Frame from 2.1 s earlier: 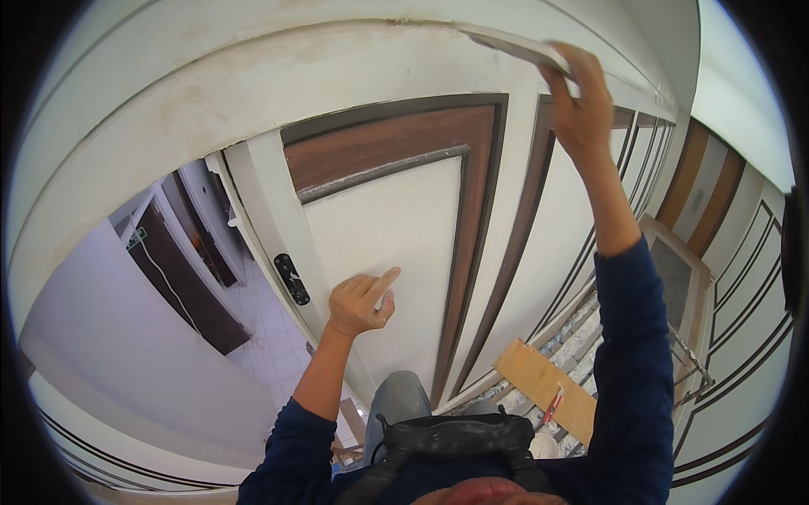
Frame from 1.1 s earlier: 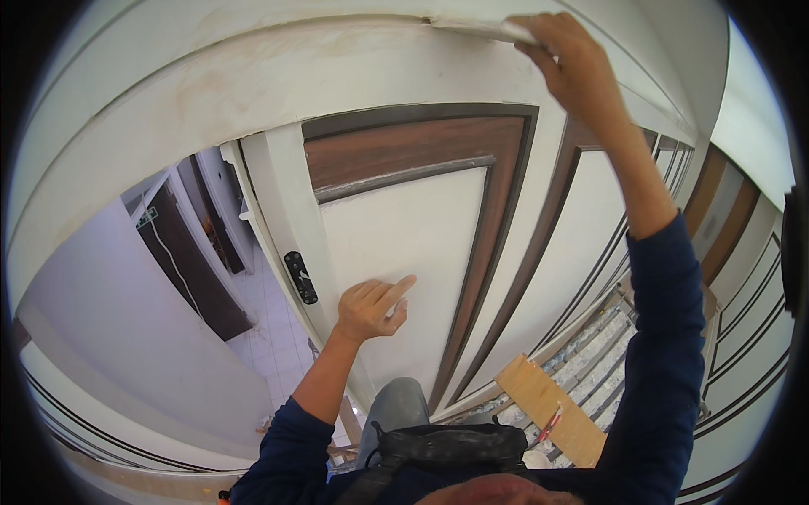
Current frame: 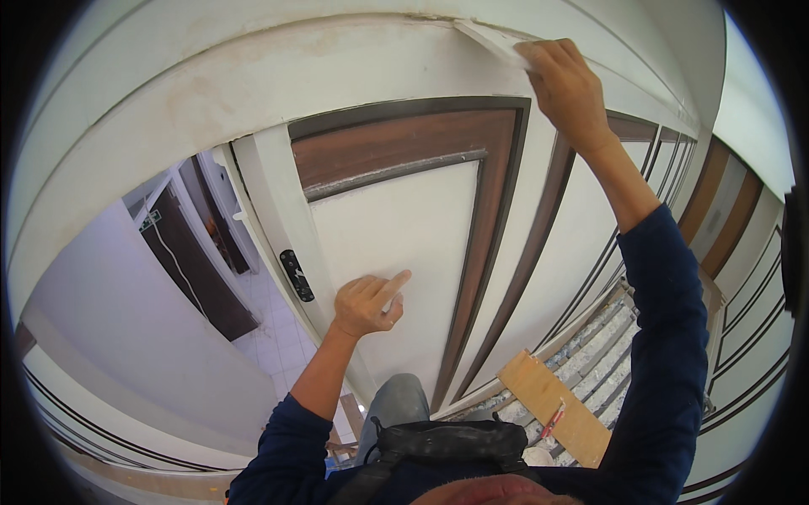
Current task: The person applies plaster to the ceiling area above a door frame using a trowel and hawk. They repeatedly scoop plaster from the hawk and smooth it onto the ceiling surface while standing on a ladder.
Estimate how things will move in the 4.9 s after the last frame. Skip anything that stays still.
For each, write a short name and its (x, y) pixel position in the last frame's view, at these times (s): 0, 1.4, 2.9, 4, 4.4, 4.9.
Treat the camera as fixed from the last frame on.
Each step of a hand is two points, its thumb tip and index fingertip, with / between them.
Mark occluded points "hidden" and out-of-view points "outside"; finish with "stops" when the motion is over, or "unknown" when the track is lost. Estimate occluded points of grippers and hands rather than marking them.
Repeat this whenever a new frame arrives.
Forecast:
white flat rectangular tile piece: (498, 44) (508, 17) (426, 12) (453, 49) (441, 38) (447, 12)
right hand: (530, 63)/(518, 48) (537, 23)/(533, 10) (473, 15)/(466, 8) (458, 66)/(479, 49) (479, 57)/(459, 41) (476, 23)/(469, 8)

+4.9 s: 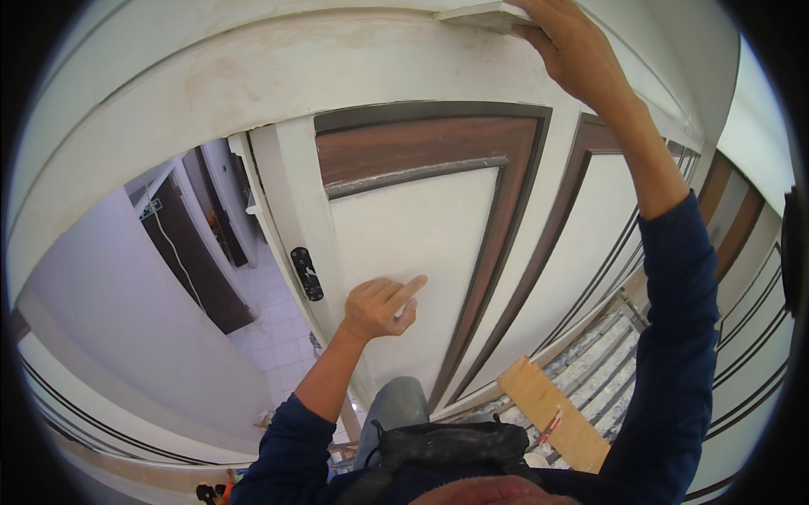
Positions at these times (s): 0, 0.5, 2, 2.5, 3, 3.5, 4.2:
white flat rectangular tile piece: (490, 16) (520, 25) (542, 34) (534, 32) (530, 31) (532, 34) (557, 41)
right hand: (519, 30)/(512, 15) (546, 33)/(541, 13) (556, 42)/(561, 31) (553, 36)/(553, 28) (554, 37)/(555, 26) (560, 39)/(562, 29) (571, 50)/(578, 43)

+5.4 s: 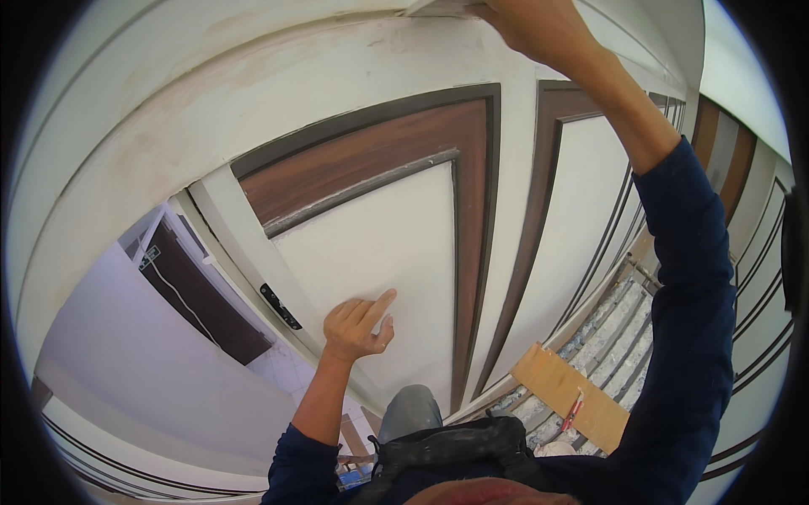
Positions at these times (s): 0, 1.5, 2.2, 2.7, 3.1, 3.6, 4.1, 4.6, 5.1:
white flat rectangular tile piece: (442, 8) (493, 7) (519, 5) (474, 350) (451, 349) (416, 321) (386, 309) (400, 314) (401, 316)
red utility knife: (573, 410) (573, 410) (573, 410) (573, 410) (573, 410) (573, 410) (603, 405) (588, 422) (578, 420)
left hand: (382, 315)/(391, 291) (385, 313)/(393, 289) (386, 311)/(395, 289) (473, 366)/(475, 358) (449, 359)/(444, 356) (412, 347)/(404, 341) (381, 320)/(377, 314) (393, 326)/(391, 317) (396, 327)/(396, 317)
right hand: (469, 5)/outside (515, 10)/outside (555, 2)/outside (474, 374)/(481, 360) (533, 395)/(539, 385) (566, 427)/(581, 418) (592, 413)/(597, 410) (569, 440)/(579, 428) (560, 433)/(571, 422)

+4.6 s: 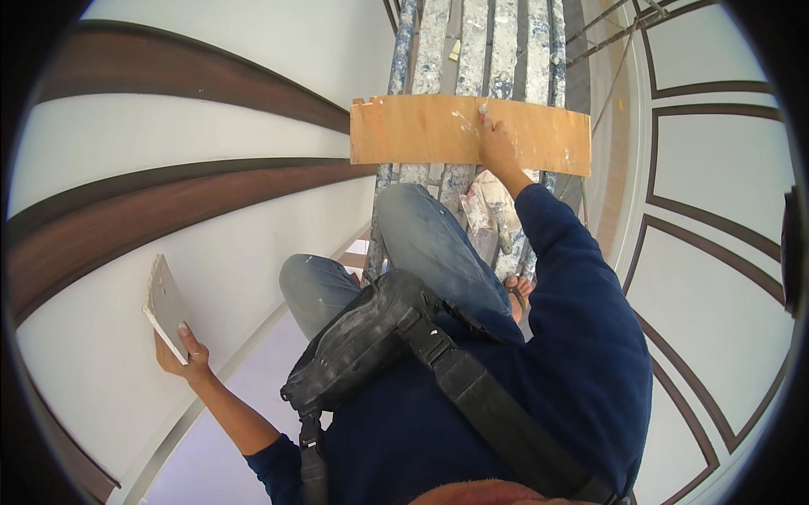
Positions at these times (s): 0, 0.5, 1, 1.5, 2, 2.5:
white flat rectangular tile piece: (167, 307) (167, 309) (166, 308) (165, 302) (187, 270) (178, 269)
red utility knife: (484, 119) (466, 125) (448, 134) (446, 131) hidden hidden
left hand: (175, 325)/(169, 316) (175, 324)/(168, 314) (175, 325)/(169, 315) (174, 318)/(168, 310) (195, 286)/(177, 276) (190, 282)/(171, 278)
right hand: (486, 138)/(486, 117) (467, 139)/(468, 118) (456, 139)/(452, 145) (461, 145)/(461, 127) (327, 8)/outside unknown

